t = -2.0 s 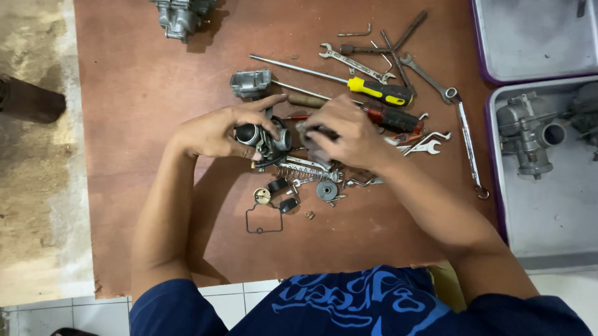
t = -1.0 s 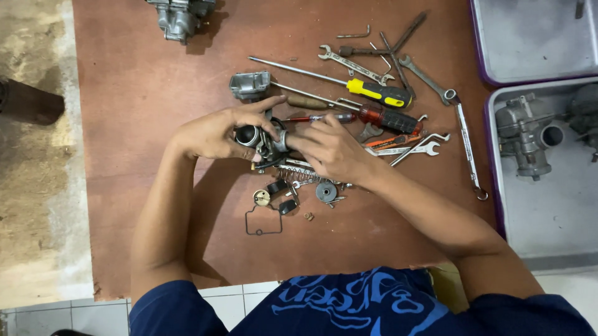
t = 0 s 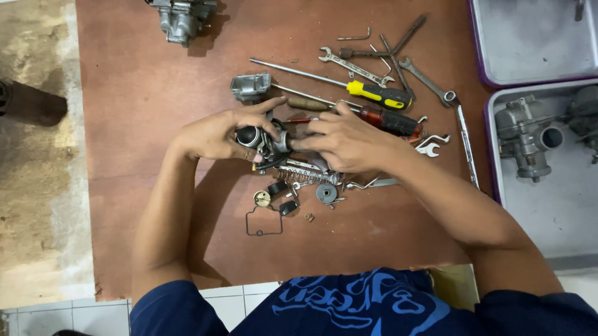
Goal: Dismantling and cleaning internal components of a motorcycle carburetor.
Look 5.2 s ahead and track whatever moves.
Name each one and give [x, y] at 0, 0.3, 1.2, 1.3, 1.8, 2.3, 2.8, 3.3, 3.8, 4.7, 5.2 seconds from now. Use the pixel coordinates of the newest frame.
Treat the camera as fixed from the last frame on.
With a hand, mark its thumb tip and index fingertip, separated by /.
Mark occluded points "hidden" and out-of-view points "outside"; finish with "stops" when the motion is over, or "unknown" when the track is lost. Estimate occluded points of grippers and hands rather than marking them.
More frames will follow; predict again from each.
grey-brown cloth rag: [308, 149] [302, 139] [305, 132] [296, 130] [304, 140] [322, 130] [326, 116] [315, 130] [313, 136] [298, 143] [302, 137]
right hand: [317, 148]/[300, 146] [305, 145]/[296, 132] [299, 131]/[294, 120] [291, 140]/[285, 131] [302, 146]/[298, 143] [323, 120]/[312, 102] [320, 159]/[291, 149] [315, 146]/[287, 136] [313, 157]/[287, 147] [300, 143]/[297, 140] [302, 151]/[297, 145]

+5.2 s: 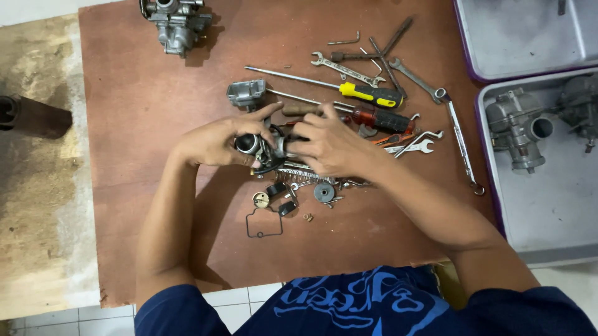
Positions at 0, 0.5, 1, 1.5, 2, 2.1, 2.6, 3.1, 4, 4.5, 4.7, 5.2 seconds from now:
grey metal carburetor body: [264, 147] [262, 144] [262, 145] [262, 145] [265, 139] [265, 139] [271, 142] [265, 136] [269, 134] stops
grey-brown cloth rag: [296, 141] [361, 128] [316, 141] [324, 131] [331, 130] [331, 130] [330, 135] [327, 139] [328, 133] [330, 132] stops
left hand: [260, 167]/[280, 146] [259, 163]/[278, 141] [258, 166]/[277, 145] [258, 164]/[278, 139] [263, 158]/[274, 112] [264, 159]/[275, 116] [276, 159]/[278, 116] [277, 132]/[245, 122] [282, 116]/[237, 133] [282, 128]/[241, 134] [284, 129]/[243, 133] [281, 133]/[240, 133]
right hand: [297, 154]/[291, 149] [304, 167]/[284, 139] [313, 157]/[303, 152] [329, 155]/[327, 145] [331, 164]/[331, 156] [329, 164]/[333, 158] [326, 168]/[328, 161] [331, 164]/[331, 161] [331, 160]/[330, 159] [329, 157]/[332, 155] [330, 158]/[334, 156] [334, 155]/[336, 153]

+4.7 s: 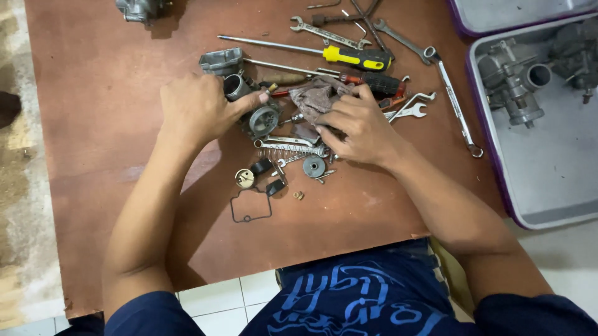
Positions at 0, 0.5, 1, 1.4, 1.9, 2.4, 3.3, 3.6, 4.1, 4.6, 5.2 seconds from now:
grey metal carburetor body: [251, 105] [253, 106] [257, 107] [263, 113] [256, 103] [254, 103] [255, 104] [255, 103] [256, 103] [258, 105] [271, 92]
grey-brown cloth rag: [316, 97] [327, 93] [330, 92] [332, 92] [353, 84] [367, 86] stops
left hand: [263, 96]/[218, 106] [261, 101]/[215, 107] [263, 115]/[226, 102] [270, 132]/[235, 111] [266, 101]/[225, 116] [260, 92]/[222, 115] [259, 94]/[223, 114] [262, 93]/[224, 118] [251, 93]/[219, 122] [226, 72]/[218, 131] [161, 39]/[218, 78]
right hand: [318, 126]/[322, 123] [322, 123]/[324, 120] [323, 123]/[324, 121] [322, 123]/[324, 121] [301, 126]/[297, 108] [270, 141]/[272, 98] [266, 119]/[273, 100] [260, 128]/[271, 97] [267, 133]/[270, 96] [275, 127]/[272, 90] [302, 90]/[284, 84]

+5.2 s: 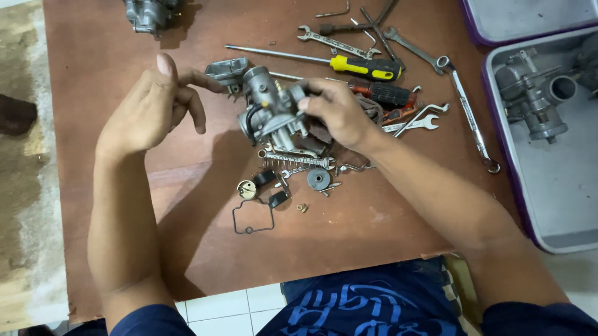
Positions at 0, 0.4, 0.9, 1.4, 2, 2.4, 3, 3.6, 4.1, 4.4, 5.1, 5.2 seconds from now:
grey metal carburetor body: [274, 107] [296, 89] [300, 84] [294, 81] [295, 82] [295, 82] [294, 85] [287, 96] [274, 105] [268, 114] [241, 129] [241, 129]
left hand: [160, 58]/[220, 93] [171, 63]/[223, 94] [176, 64]/[224, 92] [179, 63]/[223, 93] [187, 70]/[222, 100] [188, 70]/[223, 91] [191, 67]/[209, 128] [192, 71]/[222, 92] [191, 67]/[213, 124] [191, 67]/[208, 128] [194, 63]/[212, 80] [197, 63]/[213, 81]
right hand: [305, 105]/[287, 99] [332, 73]/[315, 90] [339, 67]/[321, 82] [336, 67]/[317, 78] [332, 69]/[318, 86] [332, 69]/[316, 84] [329, 63]/[318, 81] [319, 76]/[306, 77] [292, 103]/[284, 93] [282, 121]/[279, 96] [242, 136]/[235, 107] [241, 135]/[237, 108]

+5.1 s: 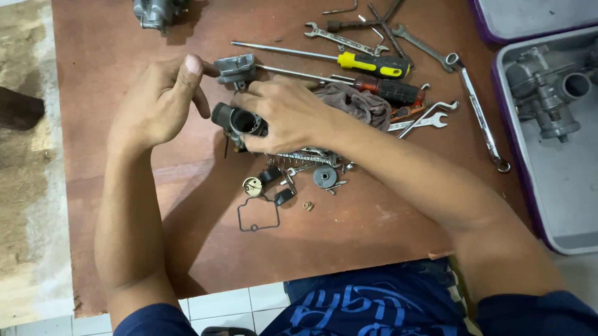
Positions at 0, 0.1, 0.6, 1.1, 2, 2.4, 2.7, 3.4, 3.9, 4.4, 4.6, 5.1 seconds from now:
grey metal carburetor body: [245, 125] [244, 125] [242, 126] [242, 126] [242, 126] [243, 125] [246, 120] [254, 113] [253, 113] [256, 115] [260, 113] [263, 108]
grey-brown cloth rag: [359, 105] [359, 105] [359, 105] [349, 118] [364, 63] stops
left hand: [197, 58]/[216, 75] [201, 58]/[217, 77] [202, 62]/[210, 95] [211, 84]/[227, 92] [210, 75]/[204, 102] [213, 72]/[204, 97] [214, 73]/[200, 107] [216, 74]/[197, 110] stops
right hand: [246, 133]/[239, 103] [245, 132]/[241, 104] [269, 121]/[264, 93] [335, 114]/[334, 104] [285, 128]/[280, 84] [259, 147]/[261, 107] [272, 136]/[263, 95] [285, 128]/[268, 93] [273, 135]/[264, 92] [279, 135]/[270, 97] [284, 132]/[271, 102] [291, 120]/[281, 105]

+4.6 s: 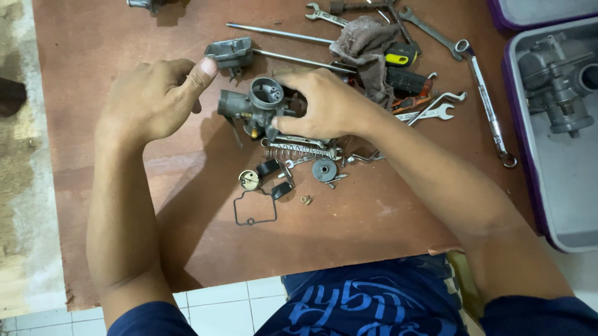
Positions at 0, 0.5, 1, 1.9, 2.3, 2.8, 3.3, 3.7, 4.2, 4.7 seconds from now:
grey metal carburetor body: [257, 104] [261, 98] [262, 96] [279, 113] [282, 107] [281, 112] [286, 108] [281, 102] [253, 108] [246, 108]
right hand: [282, 123]/[269, 92] [289, 110]/[280, 95] [291, 103]/[288, 98] [308, 102]/[284, 82] [311, 96]/[287, 74] [309, 107]/[293, 82] [319, 100]/[297, 71] [314, 97]/[292, 68] [279, 108]/[258, 80] [280, 101]/[252, 78]

